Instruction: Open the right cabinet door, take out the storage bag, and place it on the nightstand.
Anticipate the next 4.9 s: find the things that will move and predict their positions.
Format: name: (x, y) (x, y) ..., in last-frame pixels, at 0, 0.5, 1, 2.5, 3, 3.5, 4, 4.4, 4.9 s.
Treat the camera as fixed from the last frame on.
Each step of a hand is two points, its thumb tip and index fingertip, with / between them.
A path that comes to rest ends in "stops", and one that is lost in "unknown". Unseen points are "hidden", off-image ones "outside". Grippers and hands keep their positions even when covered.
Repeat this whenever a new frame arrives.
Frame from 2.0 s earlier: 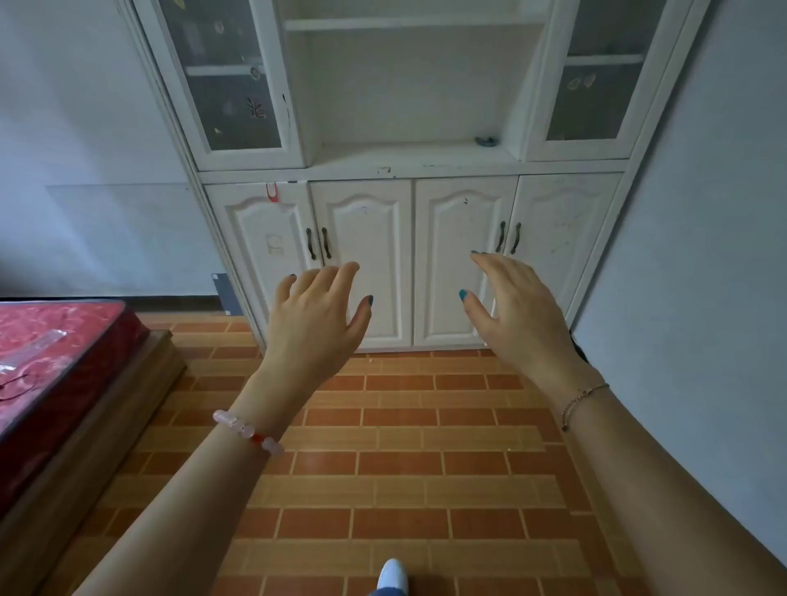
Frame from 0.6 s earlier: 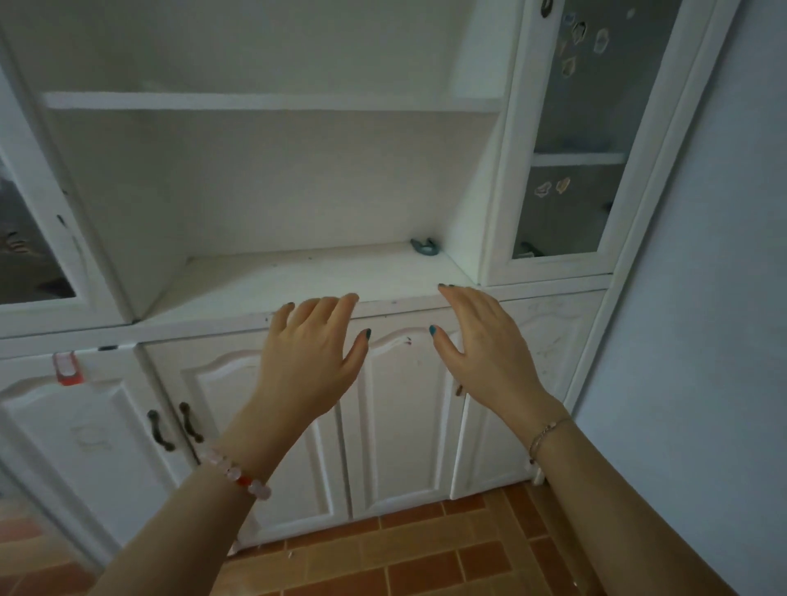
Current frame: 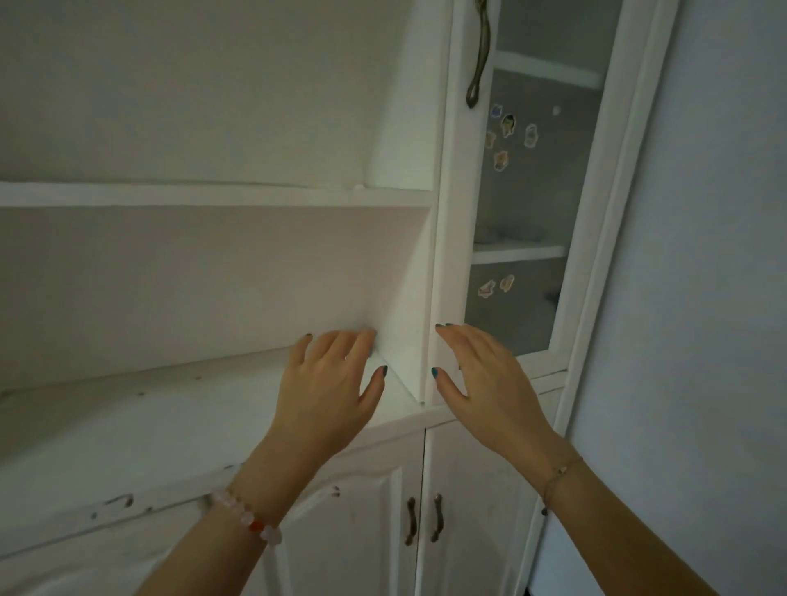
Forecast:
white glass-paneled cabinet door with stickers: (535, 172) (535, 172) (531, 176) (586, 179) (608, 173) (635, 181) (728, 166) (732, 164) (638, 306)
left hand: (379, 367)/(365, 344) (407, 272)/(400, 261) (428, 271)/(419, 265) (516, 296)/(499, 279) (539, 294)/(523, 279) (542, 299)/(526, 285) (630, 311)/(610, 296) (611, 318)/(591, 308) (549, 318)/(533, 308)
right hand: (437, 366)/(439, 329) (459, 217)/(461, 192) (496, 115)/(479, 80) (619, 62)/(622, 39) (619, 91)/(674, 6) (677, 93)/(656, 88) outside outside (615, 301)/(624, 276)

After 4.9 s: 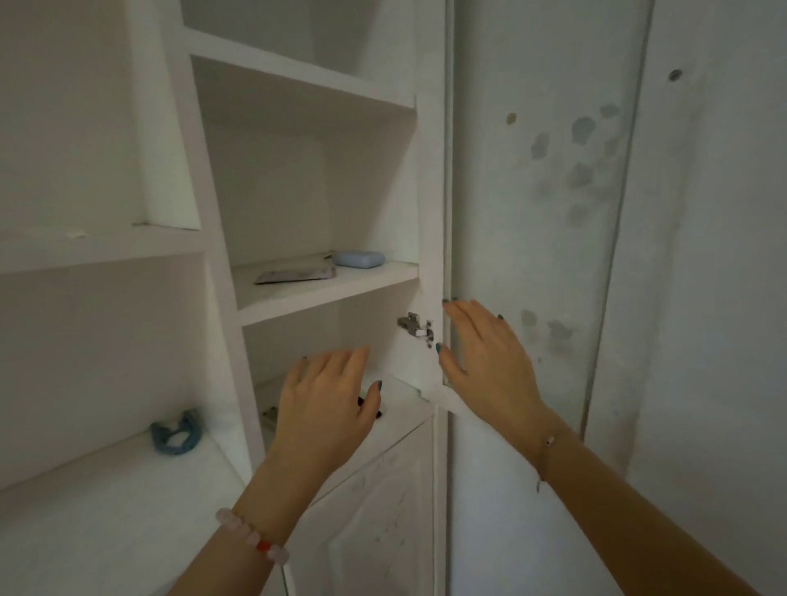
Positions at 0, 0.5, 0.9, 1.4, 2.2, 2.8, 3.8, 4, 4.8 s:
pale green cloud-shaped pouch with black strap: (341, 398) (341, 398) (341, 398) (347, 394) (354, 398) (370, 419) (360, 458) (354, 482) outside
left hand: (373, 380)/(359, 364) (318, 424)/(310, 409) (352, 415)/(338, 408) (345, 431)/(328, 428) (340, 422)/(330, 412) (322, 415)/(330, 413) (300, 448)/(321, 444) (289, 481)/(307, 470) unknown
right hand: (442, 343)/(449, 309) (381, 395)/(387, 365) (381, 399)/(380, 377) (357, 412)/(365, 392) (363, 403)/(361, 397) (392, 424)/(387, 413) (391, 465)/(381, 452) (389, 480)/(378, 470) outside

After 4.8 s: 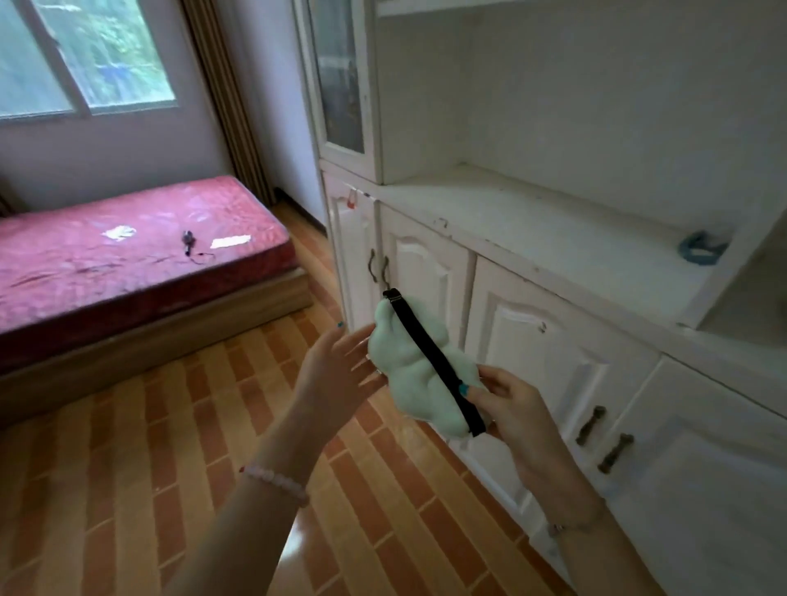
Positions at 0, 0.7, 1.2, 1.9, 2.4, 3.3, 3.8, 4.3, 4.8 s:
pale green cloud-shaped pouch with black strap: (424, 365) outside outside outside outside outside outside outside outside
left hand: (347, 327)/(381, 331) outside outside outside outside outside outside outside outside
right hand: (462, 384)/(460, 368) (25, 481)/(41, 461) outside outside outside outside outside outside outside

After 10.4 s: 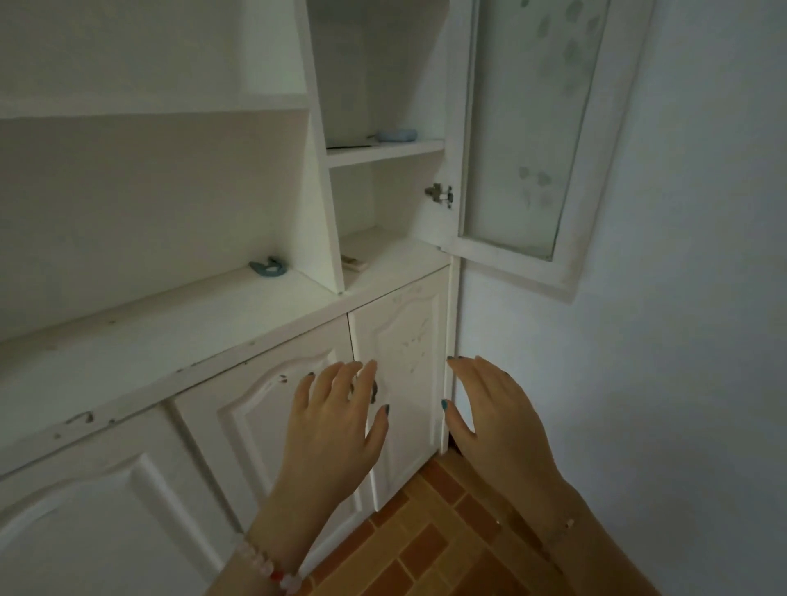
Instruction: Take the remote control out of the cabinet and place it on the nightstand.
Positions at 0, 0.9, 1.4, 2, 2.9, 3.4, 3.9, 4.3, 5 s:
white remote control: (353, 263) (353, 263) (353, 263) (350, 257) (388, 264) (375, 287) (350, 345) (368, 487) hidden
left hand: (383, 405)/(369, 375) (387, 283)/(375, 278) (370, 280)/(351, 281) (365, 287)/(346, 289) (360, 259)/(368, 260) (345, 281)/(354, 281) (332, 366)/(324, 357) (384, 573)/(351, 540) unknown
right hand: (445, 403)/(453, 365) (399, 274)/(399, 264) (363, 274)/(363, 254) (358, 266)/(359, 255) (401, 275)/(399, 254) (390, 301)/(381, 279) (376, 356)/(349, 333) (402, 482)/(354, 466) unknown

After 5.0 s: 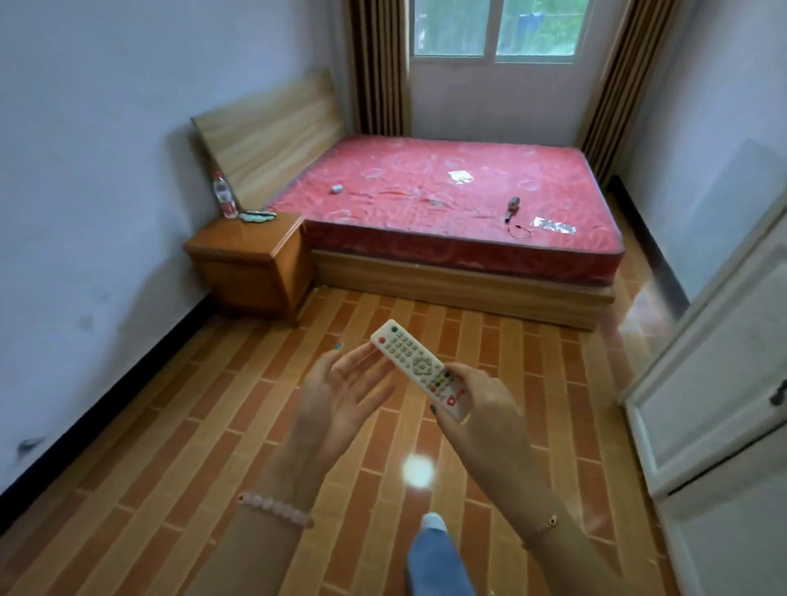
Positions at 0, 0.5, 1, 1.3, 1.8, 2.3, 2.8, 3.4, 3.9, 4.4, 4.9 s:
white remote control: (421, 367) (359, 237) (319, 203) (287, 169) (247, 152) (242, 143) (226, 158) (207, 190) (213, 204) (214, 206) (194, 161)
left hand: (346, 348)/(379, 346) (305, 246)/(328, 246) (278, 215)/(296, 217) (253, 180)/(270, 185) (217, 163)/(231, 166) (218, 155)/(228, 161) (209, 171)/(217, 181) (188, 186)/(185, 189) (187, 202)/(183, 203) (185, 198)/(183, 203) (183, 167)/(177, 165)
right hand: (430, 406)/(440, 369) (373, 273)/(373, 249) (335, 234)/(334, 219) (301, 199)/(301, 186) (264, 179)/(261, 167) (253, 164)/(252, 158) (239, 177)/(238, 172) (221, 207)/(223, 205) (228, 219)/(230, 218) (230, 222)/(232, 218) (222, 176)/(223, 169)

